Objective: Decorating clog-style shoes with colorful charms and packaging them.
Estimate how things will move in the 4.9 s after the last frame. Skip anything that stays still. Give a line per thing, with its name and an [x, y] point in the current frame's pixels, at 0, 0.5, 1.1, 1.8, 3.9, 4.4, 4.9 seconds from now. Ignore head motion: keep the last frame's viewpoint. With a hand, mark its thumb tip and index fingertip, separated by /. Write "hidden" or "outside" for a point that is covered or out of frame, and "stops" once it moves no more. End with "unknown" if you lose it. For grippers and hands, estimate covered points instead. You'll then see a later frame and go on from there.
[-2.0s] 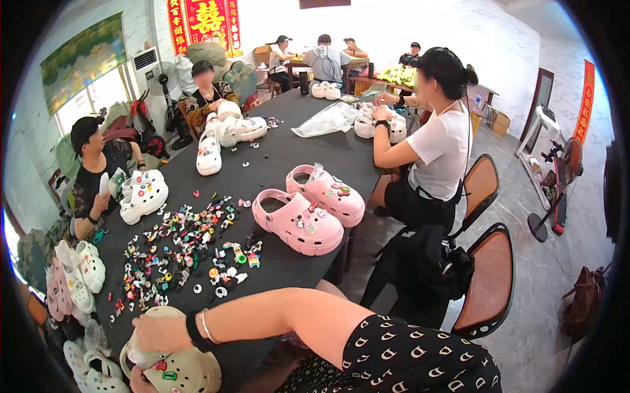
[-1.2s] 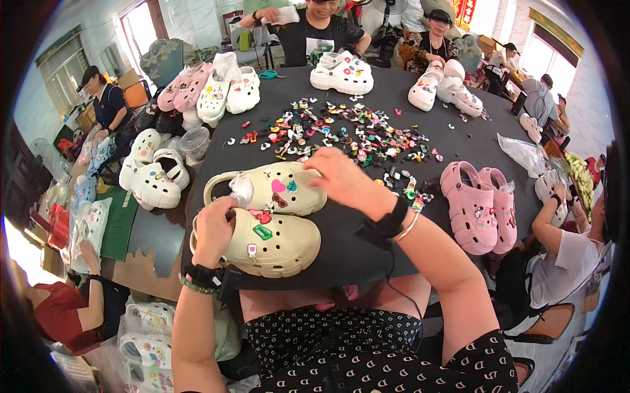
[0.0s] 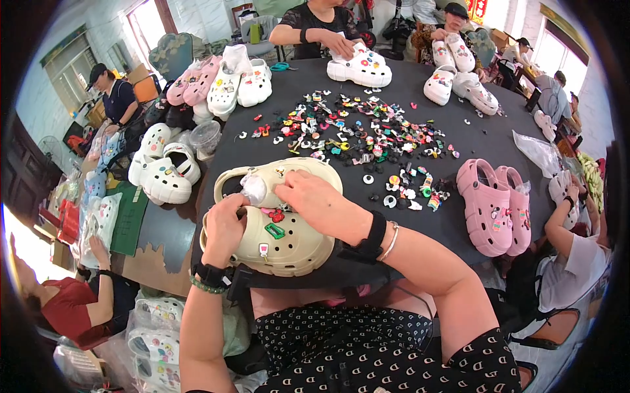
pair of beige clogs: [276, 216] [277, 213] [279, 215] [238, 223] hidden [145, 221] [145, 221]
pair of pink clogs: [493, 207] [493, 207] [493, 207] [493, 207] [496, 212] [497, 204] [306, 180]
left hand: [249, 213]/[247, 205] [249, 212]/[247, 203] [250, 208]/[251, 201] [211, 219]/[215, 208] [505, 202]/[506, 188] [502, 198]/[493, 188] [294, 165]/[277, 158]
right hand: [295, 203]/[289, 197] [292, 203]/[288, 200] [317, 223]/[311, 219] [400, 232]/[401, 218] [368, 232]/[370, 217] [375, 242]/[376, 232] [381, 233]/[382, 224]

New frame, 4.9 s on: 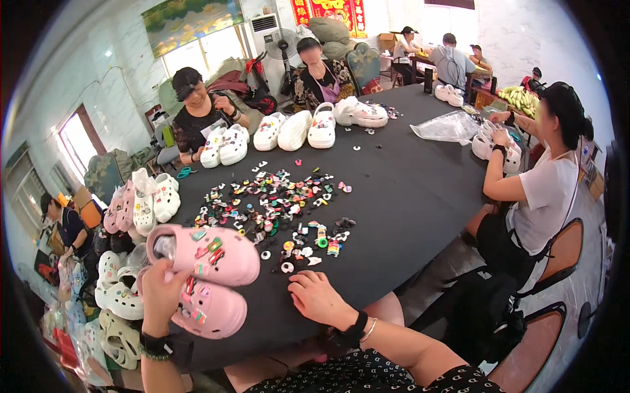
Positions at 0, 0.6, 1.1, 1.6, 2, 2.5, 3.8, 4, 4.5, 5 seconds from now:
pair of pink clogs: [205, 279] [201, 309] [194, 315] [198, 311] [199, 314] [199, 312] [197, 316] [199, 312] stops
left hand: [188, 272]/[176, 270] [190, 295]/[184, 303] [193, 300]/[186, 311] [190, 295]/[184, 307] [188, 296]/[182, 308] [189, 295]/[182, 307] [192, 296]/[194, 302] [194, 297]/[192, 305] [191, 297]/[192, 304] [189, 298]/[187, 307]
right hand: [295, 296]/[292, 288] [291, 293]/[288, 280] [222, 299]/[209, 279] [217, 290]/[208, 275] [211, 286]/[206, 278] [213, 250]/[218, 247] [211, 325]/[212, 306] [210, 320]/[210, 307] [207, 304]/[211, 302] [291, 264]/[284, 247]

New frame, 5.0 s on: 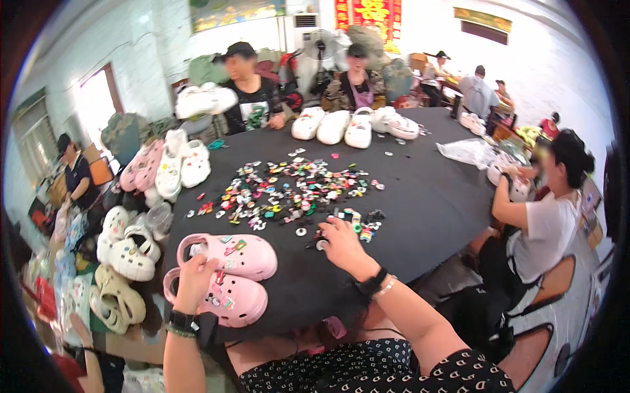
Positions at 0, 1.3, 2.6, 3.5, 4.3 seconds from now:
pair of pink clogs: [224, 278] [91, 258] [99, 257] stops
white clog with charms: hidden hidden hidden [265, 297] [247, 303]
clear plastic bag: hidden hidden outside [265, 276] [256, 278]
left hand: [216, 262]/[210, 271] [97, 258]/[89, 254] outside [226, 287]/[244, 276] [186, 296]/[188, 285]
right hand: [324, 244]/[322, 226] [332, 269]/[330, 263] [332, 266]/[329, 259] [325, 271]/[324, 262] [304, 275]/[302, 264]

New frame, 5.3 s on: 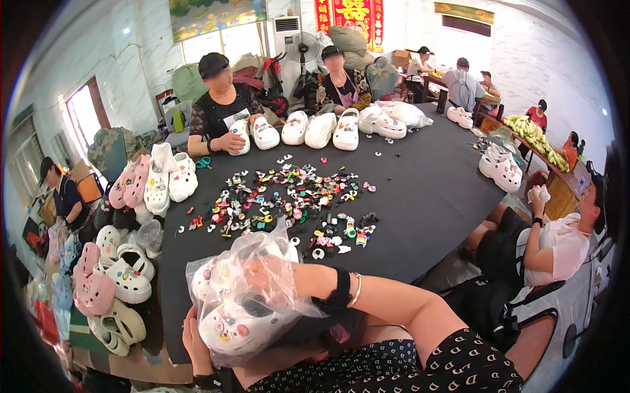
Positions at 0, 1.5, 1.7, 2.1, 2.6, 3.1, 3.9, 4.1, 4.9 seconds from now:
white clog with charms: [246, 326] [273, 324] [259, 294] [235, 296] stops
white clog with charms: [236, 270] [270, 265] [277, 247] [265, 257] stops
clear plastic bag: [248, 295] [209, 335] [159, 354] [149, 367] [205, 381] [240, 350] [217, 351] [209, 365] [257, 341]
left hand: [190, 319]/[196, 309] [150, 356]/[147, 350] [117, 390]/[103, 380] outside [139, 370]/[120, 352] outside/[261, 369] [216, 376]/[198, 361] [199, 381]/[198, 368] [232, 361]/[234, 342]
right hand: [251, 299]/[236, 289] [288, 298]/[270, 274] [276, 271]/[266, 250] [253, 286]/[247, 263] [246, 389]/[221, 376] [264, 377]/[233, 363] outside/[256, 388] [277, 378]/[247, 371] [291, 348]/[279, 339]

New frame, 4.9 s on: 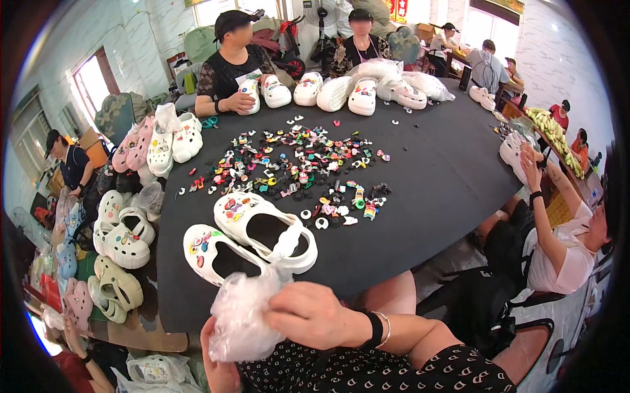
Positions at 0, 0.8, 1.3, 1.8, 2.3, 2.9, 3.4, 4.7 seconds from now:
clear plastic bag: [246, 316] [246, 355] [257, 355] [263, 356] [228, 350] [218, 257] hidden [228, 256]
left hand: [219, 335]/[225, 313] [251, 355]/[245, 337] [264, 359]/[265, 357] [262, 357]/[265, 360] [188, 384]/[167, 335] [260, 311]/[255, 287] [272, 304]/[259, 276] [292, 261]/[275, 238]
right hand: [279, 328]/[267, 319] [262, 359]/[228, 341] [280, 351]/[252, 338] [274, 345]/[258, 341] [263, 345]/[254, 330] [223, 257]/[218, 247] [213, 241]/[198, 231] unknown

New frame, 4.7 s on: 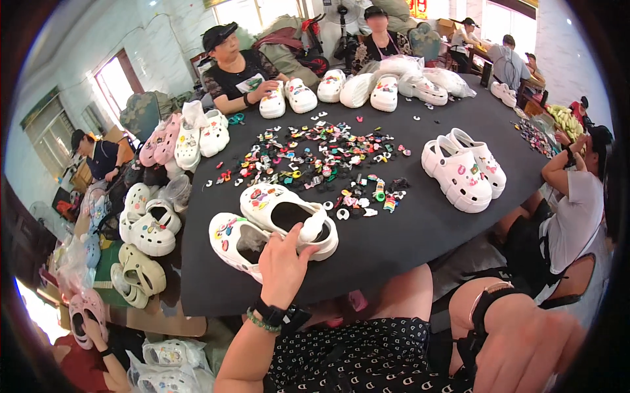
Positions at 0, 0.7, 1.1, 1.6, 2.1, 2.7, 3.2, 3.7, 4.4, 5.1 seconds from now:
white clog with charms: [243, 248] [234, 237] [218, 226] stops
white clog with charms: [288, 219] [285, 250] [232, 268] [233, 269] [234, 270] [270, 250] [272, 249] [274, 250] [277, 247] [277, 246]
clear plastic bag: [252, 243] [232, 243] hidden hidden hidden hidden hidden hidden hidden hidden
left hand: [314, 249]/[298, 227] [254, 289]/[256, 277] [185, 276]/[190, 274] [195, 278]/[194, 273] [212, 261]/[217, 273] [261, 247]/[266, 242] [267, 246]/[271, 241] [275, 250]/[277, 242] [272, 249]/[275, 239] [272, 247]/[275, 238]

